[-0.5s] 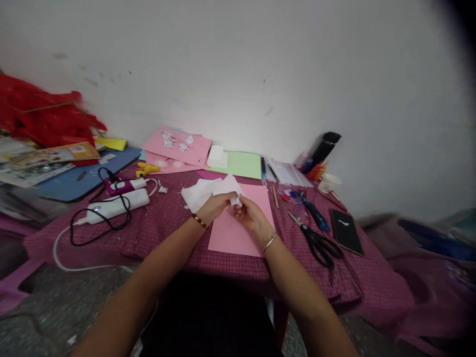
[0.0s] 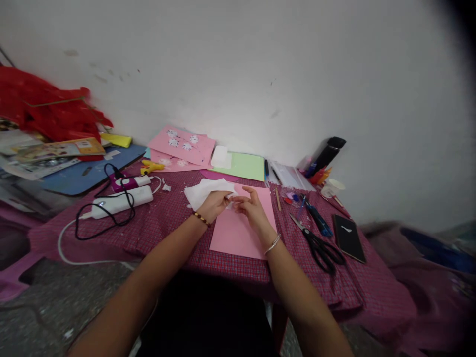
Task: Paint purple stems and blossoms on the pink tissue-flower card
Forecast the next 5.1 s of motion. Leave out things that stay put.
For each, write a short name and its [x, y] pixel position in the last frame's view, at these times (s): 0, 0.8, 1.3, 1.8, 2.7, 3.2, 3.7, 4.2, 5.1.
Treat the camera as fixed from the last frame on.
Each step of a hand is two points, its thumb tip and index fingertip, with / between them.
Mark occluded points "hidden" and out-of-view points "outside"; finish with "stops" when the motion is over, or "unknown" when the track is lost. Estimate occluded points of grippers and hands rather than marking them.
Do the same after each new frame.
white tissue sheet: [231, 200] [240, 215] [236, 213] [237, 217] [237, 220] stops
left hand: [236, 188]/[236, 193] [235, 181]/[241, 193] [240, 193]/[234, 199] [243, 200]/[237, 202] [241, 198]/[239, 202] stops
right hand: [240, 204]/[243, 190] [253, 194]/[254, 198] [248, 197]/[250, 201] [246, 197]/[250, 200] [245, 198]/[247, 200] stops

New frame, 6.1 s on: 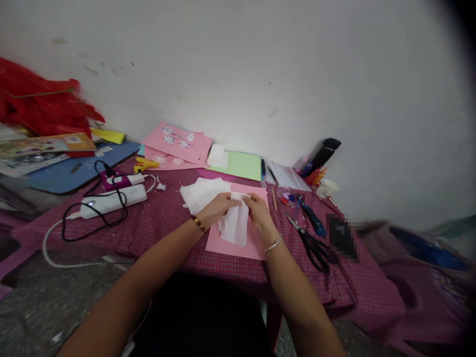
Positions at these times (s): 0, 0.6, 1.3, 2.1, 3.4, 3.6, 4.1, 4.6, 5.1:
left hand: [244, 202]/[242, 201] [237, 197]/[235, 197] [236, 199]/[237, 197] [240, 199]/[239, 201] [236, 197]/[243, 190] [237, 200]/[244, 199] [238, 201]/[245, 202] [233, 201]/[239, 191] [238, 200]/[240, 197]

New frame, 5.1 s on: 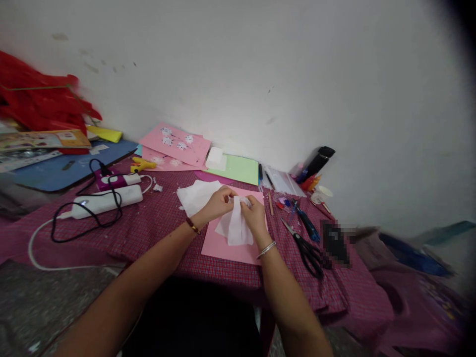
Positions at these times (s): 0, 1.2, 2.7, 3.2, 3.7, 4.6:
white tissue sheet: [235, 224] [238, 221] [241, 208] [234, 198] [235, 197] [233, 204]
left hand: [235, 204]/[237, 201] [234, 202]/[237, 200] [233, 192]/[230, 202] [227, 185]/[228, 192] [222, 181]/[221, 184] [223, 185]/[222, 183]
right hand: [242, 203]/[243, 207] [244, 201]/[246, 204] [254, 194]/[255, 195] [246, 197]/[243, 196] [261, 194]/[258, 196] unknown

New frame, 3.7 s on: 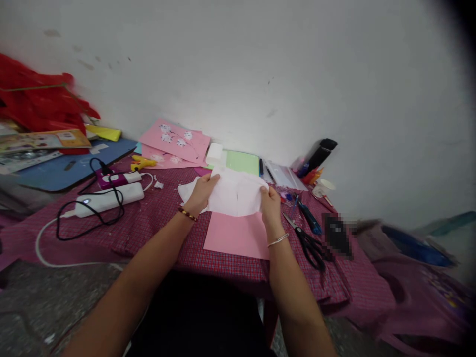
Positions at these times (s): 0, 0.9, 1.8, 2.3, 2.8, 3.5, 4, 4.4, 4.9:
white tissue sheet: [236, 192] [234, 199] [235, 197] [238, 210] [235, 202] [233, 214] [235, 206] [236, 202] [234, 197]
left hand: [222, 176]/[221, 179] [223, 180]/[223, 179] [216, 177]/[217, 176] [240, 199]/[239, 178] [233, 193]/[233, 195] [247, 214]/[238, 214] [236, 202]/[236, 204] [232, 195]/[235, 195] [225, 186]/[226, 186]

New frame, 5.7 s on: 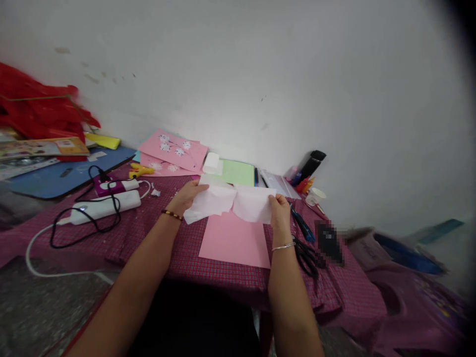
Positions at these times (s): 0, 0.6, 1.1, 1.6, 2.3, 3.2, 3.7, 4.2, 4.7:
white tissue sheet: [222, 201] [204, 200] [231, 189] [235, 213] [221, 232] [221, 228] [219, 230] [219, 233] [216, 234]
left hand: [211, 188]/[211, 187] [199, 189]/[199, 188] [221, 202]/[232, 201] [225, 220]/[229, 224] [230, 222]/[231, 223] [231, 229]/[228, 233] [229, 229]/[225, 232] [227, 224]/[225, 227] [228, 231]/[227, 230]
right hand: [270, 197]/[272, 200] [271, 203]/[273, 206] [252, 193]/[234, 199] [247, 199]/[234, 209] [236, 225]/[234, 226] [233, 226]/[233, 224] [232, 226]/[235, 225] [231, 226]/[233, 228] [231, 232]/[232, 230]

